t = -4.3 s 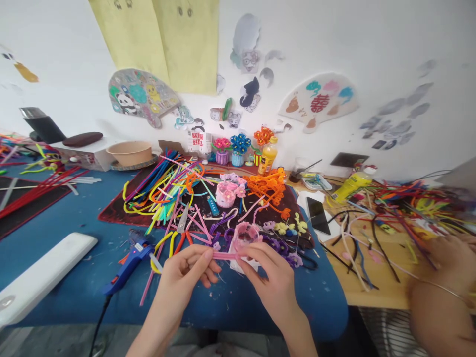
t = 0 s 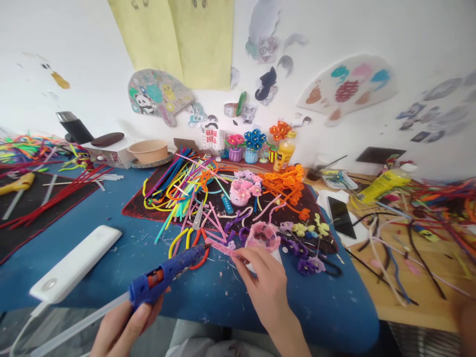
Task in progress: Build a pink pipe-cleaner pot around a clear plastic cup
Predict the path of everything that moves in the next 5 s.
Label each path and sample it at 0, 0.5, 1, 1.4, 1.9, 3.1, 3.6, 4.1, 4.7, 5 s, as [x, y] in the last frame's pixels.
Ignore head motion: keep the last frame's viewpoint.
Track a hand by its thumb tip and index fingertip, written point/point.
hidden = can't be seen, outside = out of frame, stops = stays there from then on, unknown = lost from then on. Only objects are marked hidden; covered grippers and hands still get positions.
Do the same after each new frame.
clear cup covered in pink pipe cleaners: [263, 238] [263, 238] [263, 238] [263, 238] [261, 230] [269, 227] [272, 237] [272, 243] stops
blue hot glue gun: hidden [137, 267] [140, 241] [136, 250] stops
short pink pipe-cleaner strip: [220, 247] [231, 248] [307, 256] [316, 279] [312, 269] [295, 255] [283, 246] stops
right hand: [238, 257]/[233, 260] [247, 255]/[245, 259] [323, 279]/[323, 275] [338, 301]/[336, 302] [338, 285]/[333, 288] [320, 261]/[309, 274] [299, 243]/[290, 253] [293, 243]/[286, 250] stops

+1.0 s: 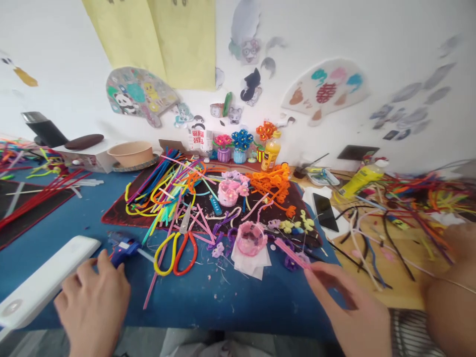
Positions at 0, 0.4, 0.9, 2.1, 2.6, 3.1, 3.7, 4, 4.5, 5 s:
clear cup covered in pink pipe cleaners: [251, 239] [251, 239] [248, 231] [254, 227] [258, 238] [257, 243] [258, 244] [257, 245] [260, 247] [259, 259]
blue hot glue gun: [121, 251] [116, 261] stops
short pink pipe-cleaner strip: [292, 254] [300, 276] [296, 266] [279, 254] [267, 246] [264, 247] [264, 248] [264, 248] [266, 247] hidden
left hand: [127, 262]/[113, 248] [235, 223]/[254, 224] [248, 228]/[250, 230] [254, 236]/[255, 246] [251, 242]/[258, 255] [254, 247]/[255, 260] [255, 246]/[256, 261] [255, 247]/[258, 260] [259, 248]/[264, 259] [255, 246]/[259, 256]
right hand: [307, 275]/[308, 271] [321, 295]/[319, 297] [320, 280]/[316, 283] [302, 259]/[293, 271] [280, 242]/[274, 252] [275, 243]/[270, 250] [276, 242]/[272, 251] [277, 243]/[272, 249] [277, 246]/[273, 247] [276, 248]/[281, 232]

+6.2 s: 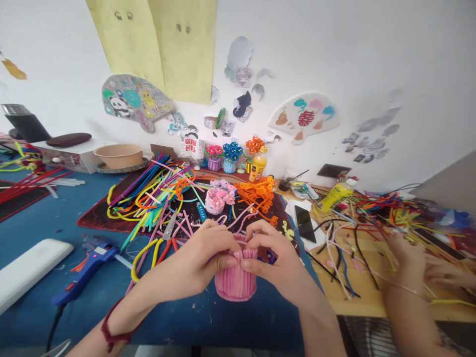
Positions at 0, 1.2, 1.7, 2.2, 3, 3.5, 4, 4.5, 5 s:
clear cup covered in pink pipe cleaners: [236, 271] [230, 263] [229, 261] [236, 246] [234, 244] [235, 242] [236, 242] [235, 243] [234, 249]
left hand: [237, 257]/[235, 268] [235, 243]/[231, 253] [234, 235]/[229, 250] [231, 251]/[230, 219] [227, 253]/[229, 217] [229, 251]/[231, 216] [230, 251]/[232, 215] [230, 249]/[233, 217] [234, 247]/[227, 217]
right hand: [239, 259]/[245, 264] [238, 254]/[235, 242] [232, 258]/[238, 249] [236, 247]/[239, 238] [236, 256]/[233, 236] [240, 255]/[234, 232] [241, 256]/[233, 229] [239, 245]/[233, 228] [236, 243]/[234, 233]

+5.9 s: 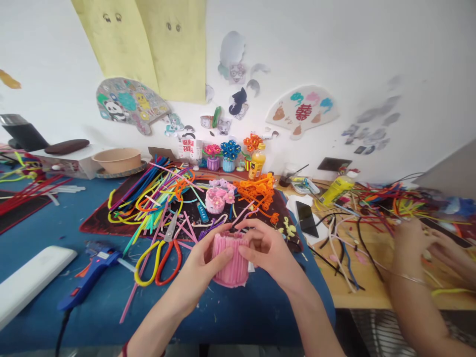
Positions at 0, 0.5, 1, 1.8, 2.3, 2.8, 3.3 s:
clear cup covered in pink pipe cleaners: [231, 259] [227, 261] [246, 247] [255, 247] [252, 242] [237, 237] [234, 236]
left hand: [235, 245]/[232, 225] [236, 250]/[231, 225] [229, 252]/[227, 232] [236, 253]/[230, 278] [231, 249]/[229, 270] [227, 253]/[222, 224] [224, 250]/[219, 226]
right hand: [235, 249]/[236, 230] [236, 253]/[236, 234] [228, 271]/[243, 227] [243, 250]/[258, 225] [236, 253]/[254, 221] [240, 253]/[241, 214] [238, 254]/[235, 223]

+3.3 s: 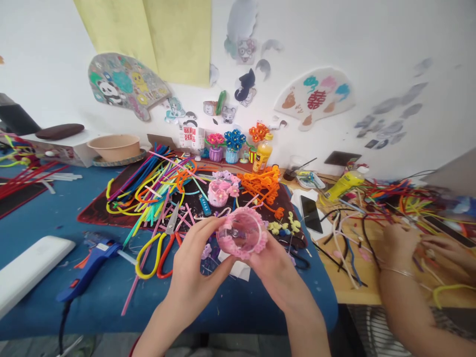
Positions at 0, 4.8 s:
clear cup covered in pink pipe cleaners: [242, 234] [225, 231]
blue hot glue gun: [91, 265] [112, 273]
left hand: [230, 248]/[225, 223] [102, 286]/[111, 264]
right hand: [247, 255]/[242, 219] [234, 239]/[230, 222]

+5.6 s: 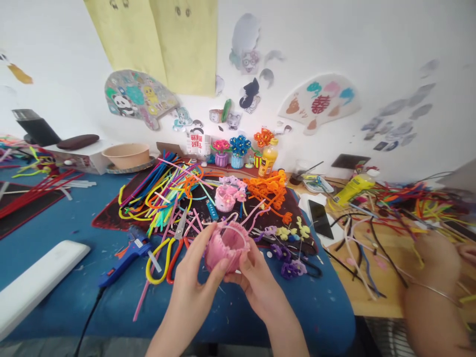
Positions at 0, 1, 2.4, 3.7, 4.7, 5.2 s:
clear cup covered in pink pipe cleaners: [228, 248] [230, 259] [241, 258] [254, 233] [254, 223] [254, 225]
left hand: [223, 256]/[215, 227] [214, 246]/[219, 231] [239, 240]/[236, 253] [226, 223]/[221, 237] [231, 216]/[238, 235] [235, 221]/[238, 235]
right hand: [239, 250]/[233, 237] [237, 265]/[237, 248] [237, 264]/[235, 237] [267, 233]/[256, 214] [265, 226]/[262, 205] [262, 230]/[261, 210]

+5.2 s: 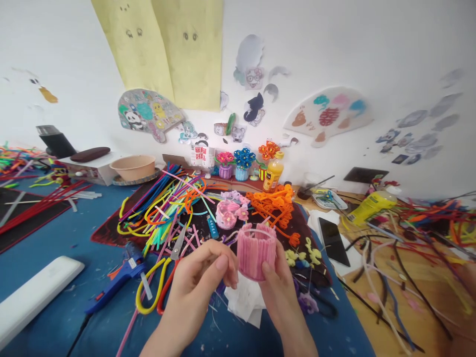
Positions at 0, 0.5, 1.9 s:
left hand: [230, 256]/[234, 274] [232, 268]/[234, 279] [229, 276]/[229, 289]
right hand: [264, 261]/[265, 234] [265, 263]/[269, 234] [281, 257]/[276, 232]

